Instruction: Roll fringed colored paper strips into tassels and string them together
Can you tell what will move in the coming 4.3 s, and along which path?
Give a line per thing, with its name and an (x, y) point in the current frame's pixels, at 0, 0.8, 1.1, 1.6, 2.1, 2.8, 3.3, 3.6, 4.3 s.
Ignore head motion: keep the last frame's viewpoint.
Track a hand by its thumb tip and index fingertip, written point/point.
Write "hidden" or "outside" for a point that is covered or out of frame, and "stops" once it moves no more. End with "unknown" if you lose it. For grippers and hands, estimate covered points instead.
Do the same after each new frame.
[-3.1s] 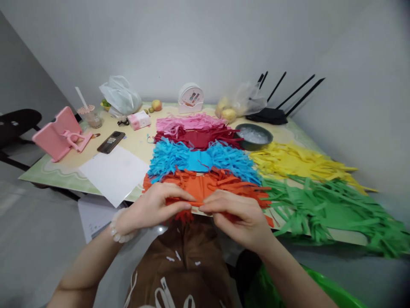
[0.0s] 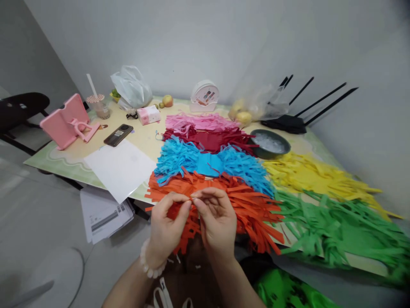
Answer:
orange fringed paper strip: (190, 214) (189, 217) (192, 220) (193, 222) (194, 227) (196, 219) (191, 215) (99, 174) (109, 138)
left hand: (188, 201)/(191, 204) (187, 203)/(189, 204) (191, 203)/(193, 206) (193, 205)/(192, 207) (198, 206)/(198, 201) (197, 198)/(195, 204) (188, 205)/(187, 205) (97, 151)/(98, 149) (187, 150)/(189, 150)
right hand: (194, 199)/(202, 194) (195, 201)/(201, 192) (198, 202)/(205, 193) (198, 203)/(205, 194) (200, 199)/(198, 203) (203, 190)/(202, 197) (200, 194)/(198, 193) (209, 208)/(206, 201) (215, 170)/(208, 167)

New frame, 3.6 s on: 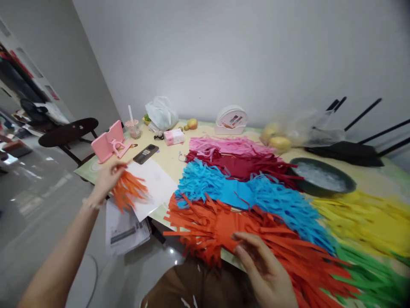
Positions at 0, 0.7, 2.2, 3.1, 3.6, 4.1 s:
orange fringed paper strip: (128, 187) (141, 155) stops
blue fringed paper strip: (236, 193) (236, 193) (220, 165) (183, 161) (185, 166) (190, 179)
left hand: (130, 167)/(131, 165) (213, 175)/(215, 175) (196, 152)/(196, 156) (172, 147)/(171, 148) unknown
right hand: (237, 247)/(233, 238) (245, 201)/(236, 195) unknown

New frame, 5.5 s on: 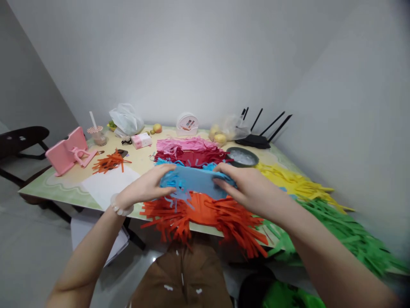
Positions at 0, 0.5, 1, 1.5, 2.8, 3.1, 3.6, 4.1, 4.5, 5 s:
blue fringed paper strip: (194, 181) (198, 188) (200, 191) (204, 192) (196, 190) stops
left hand: (180, 187)/(184, 176) (184, 182)/(188, 177) (170, 198)/(186, 190) (197, 198)/(180, 200) (186, 186)/(173, 192) (185, 186)/(175, 195) (178, 190)/(187, 193) (184, 190)/(177, 192) (183, 190)/(180, 192) (182, 190)/(186, 191)
right hand: (215, 181)/(216, 184) (218, 184)/(213, 184) (225, 189)/(225, 200) (240, 194)/(223, 203) (207, 192)/(207, 189) (209, 190)/(213, 194) (219, 195)/(215, 194) (219, 196)/(216, 198) (212, 192)/(211, 193) (216, 193)/(209, 191)

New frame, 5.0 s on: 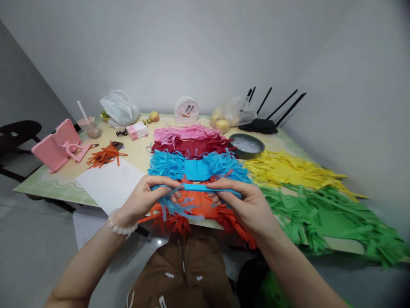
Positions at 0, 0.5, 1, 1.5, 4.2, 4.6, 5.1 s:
blue fringed paper strip: (195, 187) (194, 188) (194, 191) (192, 188) hidden (179, 194) (168, 214)
right hand: (214, 191)/(207, 188) (211, 192)/(203, 185) (210, 192)/(206, 192) (207, 191)/(202, 190) (238, 131)/(238, 131) (187, 184)/(182, 185) (175, 197)/(173, 198)

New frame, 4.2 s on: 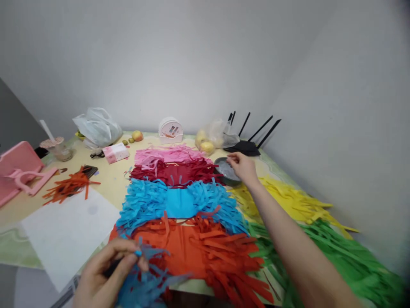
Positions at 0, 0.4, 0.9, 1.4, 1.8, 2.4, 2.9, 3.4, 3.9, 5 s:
blue fringed paper strip: hidden (149, 268) (136, 302) (136, 306) (139, 294) (136, 305) outside (63, 192) (68, 188) (77, 191)
right hand: (223, 160)/(223, 159) (156, 262)/(147, 265) (136, 291)/(133, 293) (134, 285)/(133, 282) (139, 282)/(138, 278) (139, 284)/(139, 286) (127, 284)/(125, 279) (148, 256)/(144, 260) (182, 179)/(179, 178) (189, 169)/(185, 169)

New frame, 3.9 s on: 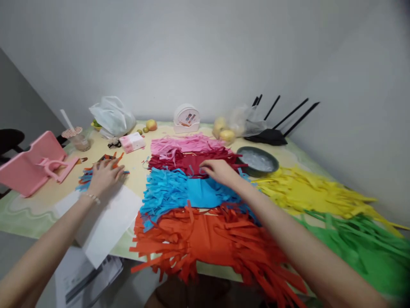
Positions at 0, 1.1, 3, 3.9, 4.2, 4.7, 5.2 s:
blue fringed paper strip: (90, 175) (98, 179) stops
dark red fringed paper strip: (191, 163) (201, 161) (114, 129) (173, 205) (186, 226) (204, 248) (203, 238)
left hand: (125, 170)/(127, 168) (200, 167)/(198, 165) (96, 110)/(102, 115) (157, 217)/(163, 209) (159, 226)/(164, 233) (158, 250)/(179, 246) (162, 238)/(178, 203)
right hand: (204, 168)/(200, 168) (211, 158)/(206, 158) (198, 155)/(199, 152) (189, 213)/(175, 208) (235, 235)/(213, 224) (260, 268)/(225, 272) (268, 262)/(229, 255)

